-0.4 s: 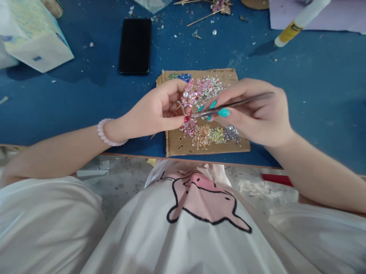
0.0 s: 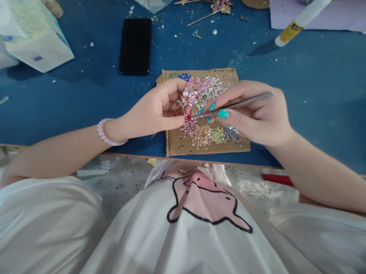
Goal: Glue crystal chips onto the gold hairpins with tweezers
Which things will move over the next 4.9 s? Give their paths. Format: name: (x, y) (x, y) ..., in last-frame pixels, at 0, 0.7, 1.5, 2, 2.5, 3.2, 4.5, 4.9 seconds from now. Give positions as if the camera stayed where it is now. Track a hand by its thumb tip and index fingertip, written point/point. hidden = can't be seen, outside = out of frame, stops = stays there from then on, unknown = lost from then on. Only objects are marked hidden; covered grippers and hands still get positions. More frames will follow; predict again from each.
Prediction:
gold hairpin with pink crystal flower: (185, 100) (185, 99) (185, 99) (185, 98) (183, 99) (186, 93) (182, 94) (178, 82)
metal tweezers: (230, 107) (238, 119) (259, 108) (239, 115) (237, 105) (213, 152) (207, 176) (211, 157)
left hand: (196, 124)/(195, 100) (198, 123)/(194, 100) (195, 121)/(194, 101) (199, 121)/(195, 98) (199, 112)/(195, 93) (195, 107)/(198, 87) (180, 104)/(190, 89) (179, 91)/(180, 81)
right hand: (216, 115)/(212, 111) (224, 130)/(216, 125) (253, 126)/(247, 127) (232, 130)/(224, 126) (226, 119)/(219, 118) (200, 150)/(194, 151) (201, 166)/(202, 167) (206, 152)/(208, 154)

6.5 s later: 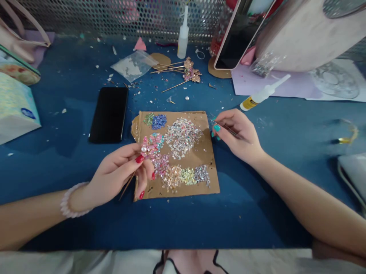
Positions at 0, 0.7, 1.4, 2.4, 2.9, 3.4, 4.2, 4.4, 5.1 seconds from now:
gold hairpin with pink crystal flower: (145, 151) (148, 156) (150, 157) (160, 165) (160, 164) (161, 166) (158, 163) stops
metal tweezers: (229, 130) (225, 130) (221, 132) (221, 132) (223, 132) (220, 146) (204, 154) (199, 156) (199, 156)
left hand: (145, 158)/(153, 156) (143, 162)/(156, 153) (146, 160)/(158, 151) (152, 174)/(170, 166) (152, 175)/(170, 161) (155, 175)/(174, 164) (154, 171)/(167, 167) (154, 170)/(164, 173) (153, 175)/(163, 174)
right hand: (214, 128)/(216, 123) (207, 133)/(205, 134) (204, 134)/(202, 137) (206, 133)/(203, 137) (206, 133)/(203, 137) (189, 151)/(188, 157) (183, 164)/(189, 162) stops

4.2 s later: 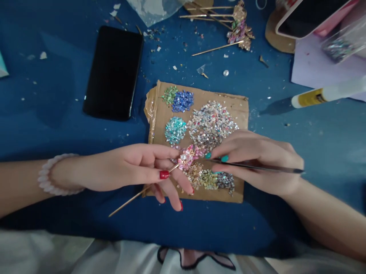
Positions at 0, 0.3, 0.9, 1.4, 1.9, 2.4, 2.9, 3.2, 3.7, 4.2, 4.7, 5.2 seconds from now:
metal tweezers: (252, 166) (238, 163) (238, 163) (238, 163) (238, 165) stops
left hand: (174, 173)/(193, 172) (173, 171)/(188, 178) (171, 176)/(189, 182) (170, 175)/(187, 181) (171, 174)/(184, 179) (170, 176)/(186, 183) (173, 175)/(188, 182) stops
right hand: (212, 168)/(225, 170) (206, 167)/(218, 169) (206, 166)/(220, 167) (206, 164)/(218, 167) (207, 166)/(219, 168) (205, 164)/(216, 167) (206, 165)/(215, 167) (206, 165)/(215, 170) (206, 164)/(214, 168) stops

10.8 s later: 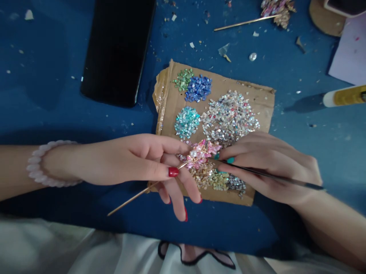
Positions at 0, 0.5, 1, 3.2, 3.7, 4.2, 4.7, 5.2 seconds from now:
gold hairpin with pink crystal flower: (190, 160) (190, 160) (189, 160) (188, 169) (186, 165) (185, 162) stops
metal tweezers: (264, 174) (263, 174) (266, 174) hidden hidden outside (262, 207) (257, 174)
left hand: (185, 173)/(206, 185) (186, 172)/(204, 187) (184, 173)/(206, 183) (180, 182)/(185, 184) (183, 174)/(188, 183) (181, 172)/(186, 181) (183, 173)/(190, 188) (183, 171)/(192, 188)

